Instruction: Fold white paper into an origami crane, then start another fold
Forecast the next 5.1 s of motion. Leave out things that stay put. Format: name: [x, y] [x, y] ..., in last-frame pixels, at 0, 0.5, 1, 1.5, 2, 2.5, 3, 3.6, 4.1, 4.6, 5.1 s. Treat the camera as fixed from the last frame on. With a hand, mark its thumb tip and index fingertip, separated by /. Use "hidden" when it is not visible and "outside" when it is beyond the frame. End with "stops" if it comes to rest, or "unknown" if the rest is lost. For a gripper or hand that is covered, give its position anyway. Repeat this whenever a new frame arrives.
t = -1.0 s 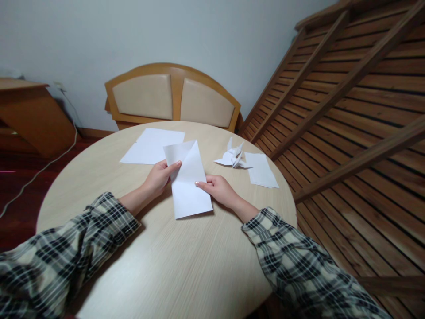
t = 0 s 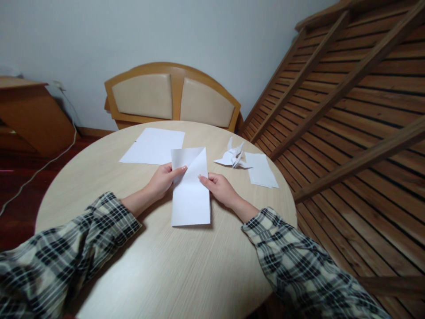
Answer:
left hand: [187, 169]/[188, 170] [188, 168]/[189, 173] [181, 163]/[178, 172] [176, 158]/[173, 170] [177, 158]/[172, 170] [187, 167]/[181, 181] [192, 176]/[192, 182] [190, 171]/[190, 182] [190, 170]/[189, 188] [189, 170]/[189, 183] [189, 168]/[191, 183]
right hand: [198, 178]/[200, 187] [199, 175]/[203, 185] [198, 178]/[199, 186] [197, 180]/[200, 189] [197, 180]/[200, 189] [202, 173]/[203, 181] [204, 170]/[204, 180] [204, 171]/[203, 179] [203, 171]/[203, 179] [201, 174]/[203, 182] [201, 174]/[202, 184]

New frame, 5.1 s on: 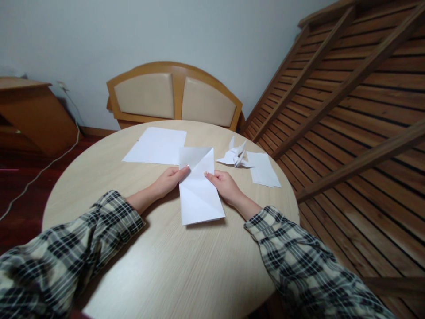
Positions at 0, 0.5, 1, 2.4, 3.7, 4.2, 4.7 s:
creased folded white paper: [199, 185] [199, 186] [198, 186] [198, 190] [197, 188] [203, 172] [198, 162]
left hand: [192, 167]/[193, 182] [190, 164]/[192, 180] [187, 162]/[188, 178] [179, 158]/[175, 173] [178, 155]/[179, 169] [197, 180]/[196, 186] [192, 172]/[189, 178]
right hand: [203, 173]/[205, 182] [203, 174]/[205, 183] [202, 175]/[203, 183] [200, 178]/[203, 186] [202, 175]/[206, 185] [216, 163]/[213, 173] [214, 163]/[212, 175]

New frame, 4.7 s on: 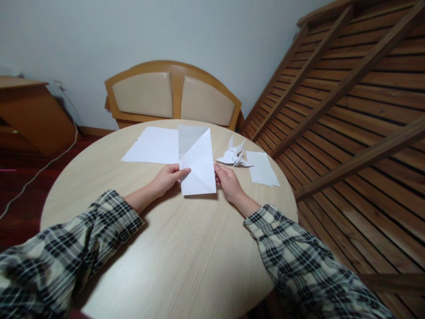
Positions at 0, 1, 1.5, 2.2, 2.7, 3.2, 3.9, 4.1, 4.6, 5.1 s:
creased folded white paper: [197, 161] [197, 160] [196, 161] [199, 156] [204, 153] [204, 153] [200, 147] [200, 146] [205, 144] [205, 143]
left hand: [191, 171]/[188, 177] [191, 168]/[185, 177] [184, 161]/[182, 172] [191, 168]/[184, 179] [193, 171]/[186, 184] [195, 178]/[192, 182] [194, 174]/[192, 176] [193, 172]/[191, 175] stops
right hand: [213, 162]/[211, 174] [207, 169]/[210, 179] [207, 170]/[212, 180] [210, 166]/[214, 178] [213, 164]/[216, 175] [213, 164]/[216, 175] [209, 165]/[209, 173] [205, 168]/[206, 173] [209, 165]/[209, 171] [209, 164]/[209, 170]

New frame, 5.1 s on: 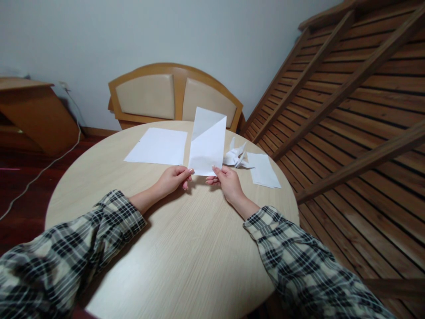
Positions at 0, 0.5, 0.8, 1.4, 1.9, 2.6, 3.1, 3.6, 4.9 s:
creased folded white paper: [207, 144] [203, 148] [203, 144] [206, 152] [205, 152] [201, 155] [199, 157] [199, 157] [200, 167]
left hand: [194, 171]/[191, 181] [193, 169]/[192, 176] [192, 169]/[193, 176] [194, 174]/[185, 184] [193, 170]/[185, 182] [190, 168]/[187, 179] stops
right hand: [211, 165]/[211, 172] [208, 167]/[209, 172] [208, 168]/[209, 173] [211, 167]/[210, 176] [209, 168]/[208, 176] [207, 169]/[207, 178] [206, 171]/[206, 179] [204, 172]/[206, 180] [208, 171]/[208, 182]

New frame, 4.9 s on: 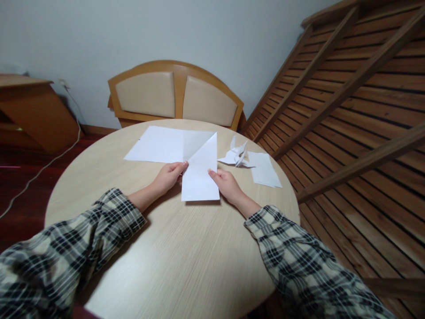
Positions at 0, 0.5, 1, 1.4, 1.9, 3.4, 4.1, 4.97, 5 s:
creased folded white paper: [201, 166] [199, 168] [200, 176] [199, 178] [197, 182] [199, 179] [196, 175] [198, 164] [198, 164]
left hand: [189, 164]/[185, 176] [187, 162]/[182, 176] [191, 166]/[182, 179] [189, 163]/[183, 177] [185, 160]/[180, 173] [194, 172]/[194, 177] [193, 171]/[195, 173] [188, 162]/[193, 163] [188, 161]/[193, 163]
right hand: [208, 170]/[208, 181] [206, 172]/[206, 182] [208, 170]/[208, 181] [206, 172]/[209, 183] [203, 175]/[206, 185] [209, 169]/[207, 181] [206, 181]/[200, 174] [209, 170]/[214, 183] [209, 170]/[216, 183]

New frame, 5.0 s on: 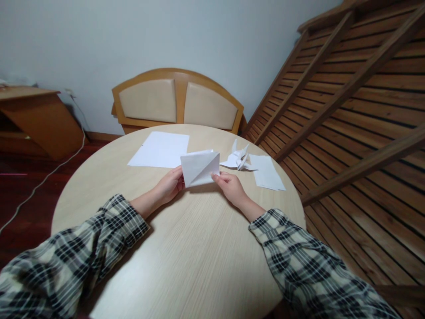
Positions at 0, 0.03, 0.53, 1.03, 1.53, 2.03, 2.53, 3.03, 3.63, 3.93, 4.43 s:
creased folded white paper: [201, 168] [201, 168] [200, 172] [201, 176] [201, 176] [201, 176] [201, 177] [202, 182] stops
left hand: [191, 167]/[196, 167] [190, 166]/[195, 167] [193, 170]/[194, 177] [196, 174]/[196, 178] [196, 173]/[195, 180] [196, 174]/[193, 181] [196, 173]/[192, 181] [198, 178]/[193, 185] stops
right hand: [211, 174]/[216, 188] [211, 174]/[218, 188] [209, 177]/[213, 188] [211, 175]/[220, 186] [211, 174]/[221, 186] [211, 174]/[221, 186] [211, 173]/[221, 184] stops

